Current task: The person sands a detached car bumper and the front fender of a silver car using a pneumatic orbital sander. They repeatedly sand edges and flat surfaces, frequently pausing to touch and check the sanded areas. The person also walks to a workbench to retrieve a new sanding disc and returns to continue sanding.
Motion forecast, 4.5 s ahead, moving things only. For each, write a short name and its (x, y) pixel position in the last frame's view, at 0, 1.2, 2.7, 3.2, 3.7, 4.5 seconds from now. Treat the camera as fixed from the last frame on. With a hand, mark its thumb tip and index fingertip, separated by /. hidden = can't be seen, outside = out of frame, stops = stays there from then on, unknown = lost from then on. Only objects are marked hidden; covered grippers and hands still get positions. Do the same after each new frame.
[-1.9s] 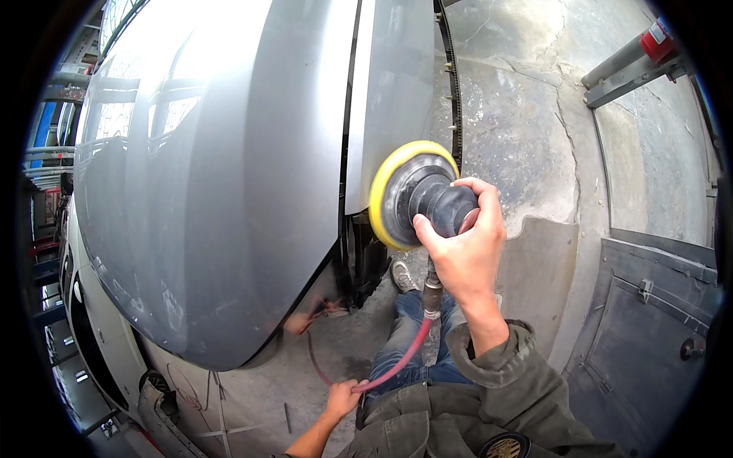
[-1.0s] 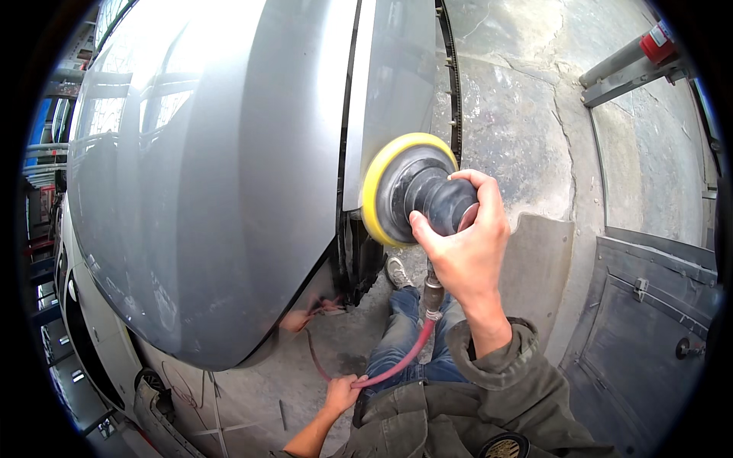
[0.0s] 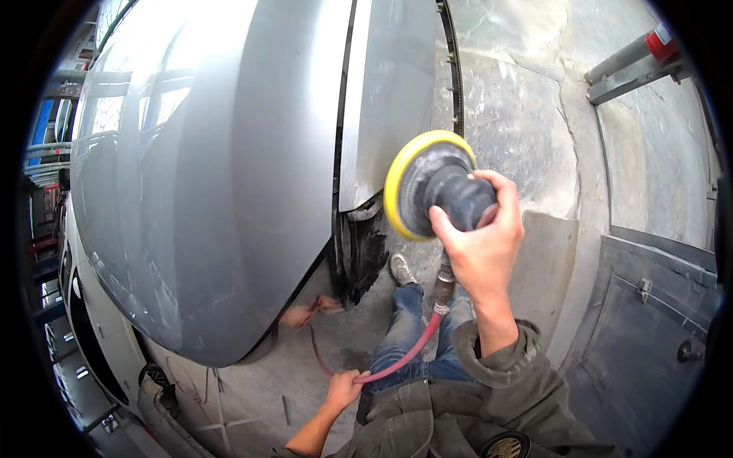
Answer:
pneumatic orbital sander with yellow pad: (442, 191) (654, 164) (613, 193) (597, 275) (559, 291) (458, 208)
red air hose: (401, 363) (446, 283) (515, 344) (461, 367) (431, 392) (444, 333)
left hand: (368, 374)/(356, 382) (314, 368)/(311, 371) (412, 350)/(407, 342) (450, 303)/(443, 287) (364, 233)/(365, 212) (453, 330)/(447, 321)
right hand: (440, 211)/(478, 178) (669, 166)/(661, 145) (632, 191)/(615, 172) (607, 288)/(616, 262) (567, 305)/(586, 270) (455, 227)/(486, 191)

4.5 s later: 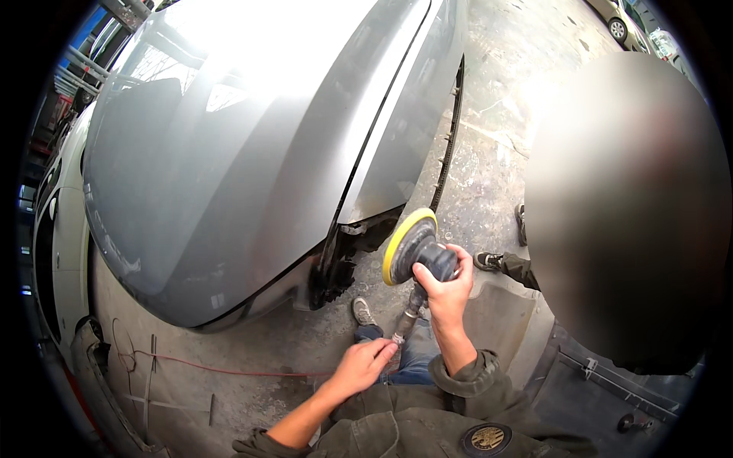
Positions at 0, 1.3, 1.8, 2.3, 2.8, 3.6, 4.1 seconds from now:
pneumatic orbital sander with yellow pad: (421, 252) (457, 282) (463, 250) (435, 235) (396, 236) (392, 228) (389, 231)
red air hose: (387, 350) (369, 368) (407, 355) (394, 352) (382, 334) stops
left hand: (395, 349)/(392, 342) (354, 260)/(357, 229) (329, 259)/(335, 235) (389, 300)/(377, 283) (391, 331)/(388, 323) stops
right hand: (415, 265)/(446, 245) (447, 289)/(478, 285) (457, 259)/(482, 248) (433, 246)/(457, 230) (392, 253)/(421, 230) (386, 244)/(418, 222) (384, 248)/(415, 225)

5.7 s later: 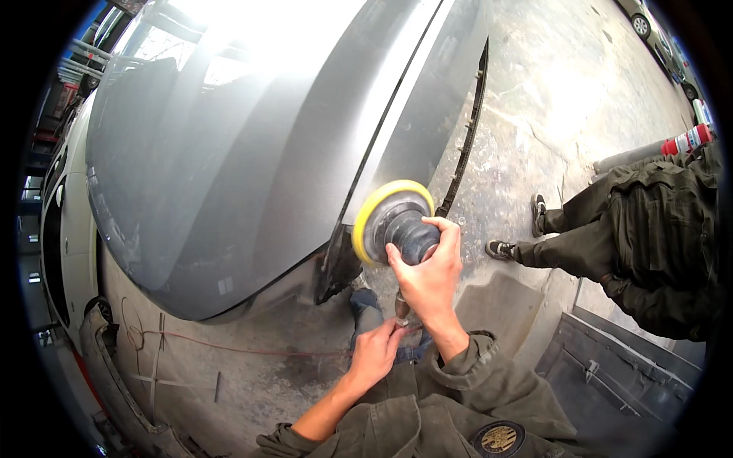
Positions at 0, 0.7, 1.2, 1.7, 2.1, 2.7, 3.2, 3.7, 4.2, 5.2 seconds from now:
pneumatic orbital sander with yellow pad: (401, 228) (406, 225) (406, 230) (401, 231) (405, 232) (402, 229) (402, 230) (412, 233) (406, 233) (452, 285)
red air hose: (392, 332) (393, 332) (395, 334) (394, 334) (398, 337) (397, 334) (397, 335) (400, 337) (399, 338) (398, 376)
left hand: (404, 330)/(399, 323) (405, 327)/(400, 320) (405, 331)/(401, 326) (405, 332)/(402, 322) (409, 334)/(404, 329) (406, 332)/(400, 327) (406, 333)/(403, 322) (409, 335)/(404, 329) (407, 336)/(402, 329) (360, 289)/(369, 243)
right hand: (394, 245)/(431, 220) (397, 245)/(433, 219) (396, 250)/(433, 225) (392, 251)/(429, 224) (398, 255)/(433, 226) (394, 249)/(430, 222) (394, 250)/(430, 223) (403, 254)/(439, 228) (395, 253)/(433, 225) (445, 298)/(480, 277)

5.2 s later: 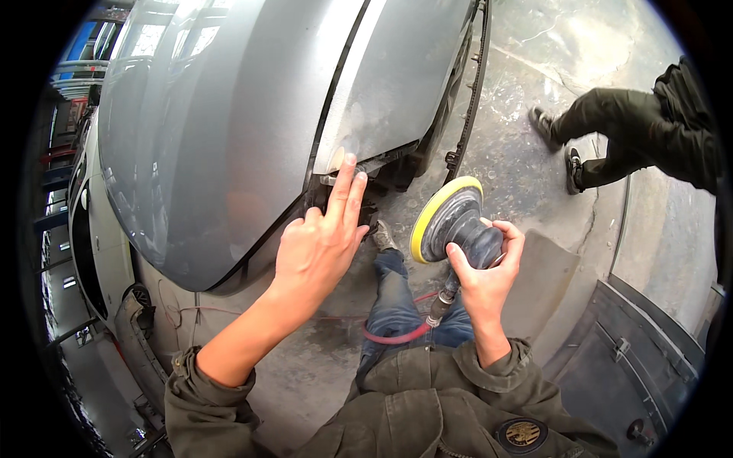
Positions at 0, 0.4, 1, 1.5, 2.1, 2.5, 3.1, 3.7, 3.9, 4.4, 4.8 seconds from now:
pneumatic orbital sander with yellow pad: (459, 230) (457, 226) (449, 225) (450, 231) (447, 230) (436, 203) (468, 193) (482, 160) (482, 138) (463, 160) (472, 136)
red air hose: (393, 339) (394, 335) (391, 333) (387, 328) (386, 329) (380, 316) (387, 336) (438, 300) (452, 265) (412, 291) (425, 285)
left hand: (349, 235)/(351, 179) (340, 234)/(339, 182) (340, 219)/(344, 166) (322, 166)/(343, 129) (306, 192)/(332, 161) (328, 273)/(337, 245) (357, 215)/(352, 194) (436, 253)/(435, 246) (446, 267)/(449, 265) (380, 213)/(379, 192) (385, 182)/(373, 152)
right hand: (451, 245)/(494, 222) (449, 244)/(490, 220) (442, 246)/(482, 218) (441, 251)/(483, 226) (440, 251)/(482, 224) (427, 224)/(473, 194) (457, 214)/(510, 182) (479, 173)/(522, 142) (477, 147)/(521, 118) (454, 166)/(501, 142) (468, 151)/(510, 118)

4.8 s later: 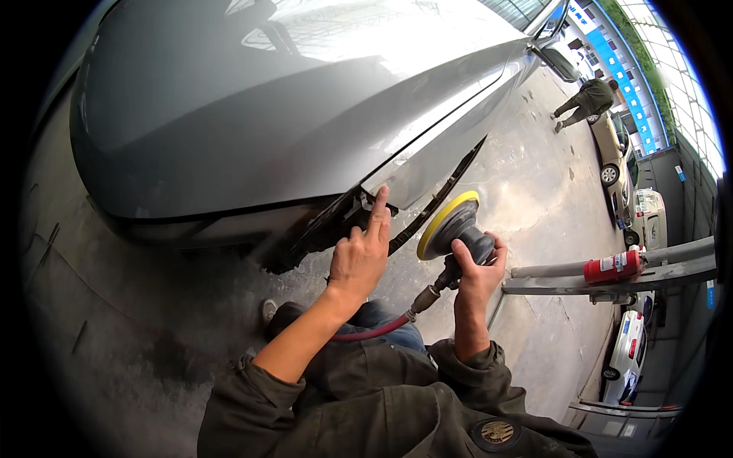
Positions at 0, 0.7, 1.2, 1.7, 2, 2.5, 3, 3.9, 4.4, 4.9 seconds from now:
pneumatic orbital sander with yellow pad: (458, 235) (443, 240) (440, 240) (444, 242) (432, 245) (408, 224) (409, 222) (405, 222) (409, 221) (401, 224)
red air hose: (369, 334) (382, 343) (377, 341) (373, 338) (352, 343) (349, 324) (352, 322) (352, 324) (352, 323) (351, 331)
left hand: (371, 237)/(379, 209) (372, 247)/(377, 218) (393, 251)/(392, 224) (391, 255)/(399, 228) (356, 238)/(370, 215) (354, 327)/(351, 317) (355, 328)/(353, 318) (355, 328)/(352, 317) (356, 329)/(353, 319) (355, 336)/(351, 326)
right hand: (457, 242)/(484, 234) (443, 249)/(465, 234) (439, 250)/(464, 236) (443, 251)/(469, 240) (430, 253)/(457, 244) (400, 233)/(433, 227) (400, 233)/(435, 226) (396, 232)/(433, 225) stops

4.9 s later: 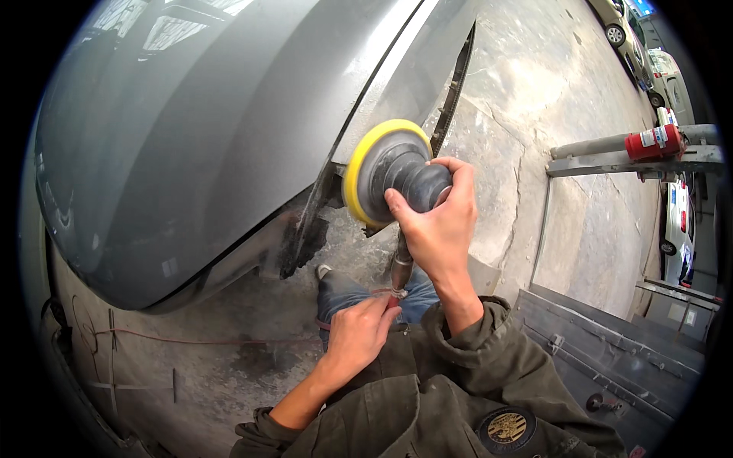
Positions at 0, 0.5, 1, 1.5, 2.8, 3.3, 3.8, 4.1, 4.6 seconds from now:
pneumatic orbital sander with yellow pad: (400, 176) (418, 165) (397, 173) (400, 170) (406, 166) (403, 170) (404, 169) (402, 171) (412, 158)
right hand: (396, 196)/(437, 167) (408, 182)/(448, 159) (391, 191)/(431, 163) (394, 186)/(435, 158) (396, 186)/(439, 158) (395, 192)/(437, 162) (395, 187)/(436, 159) (394, 186)/(434, 159) (403, 176)/(443, 152)

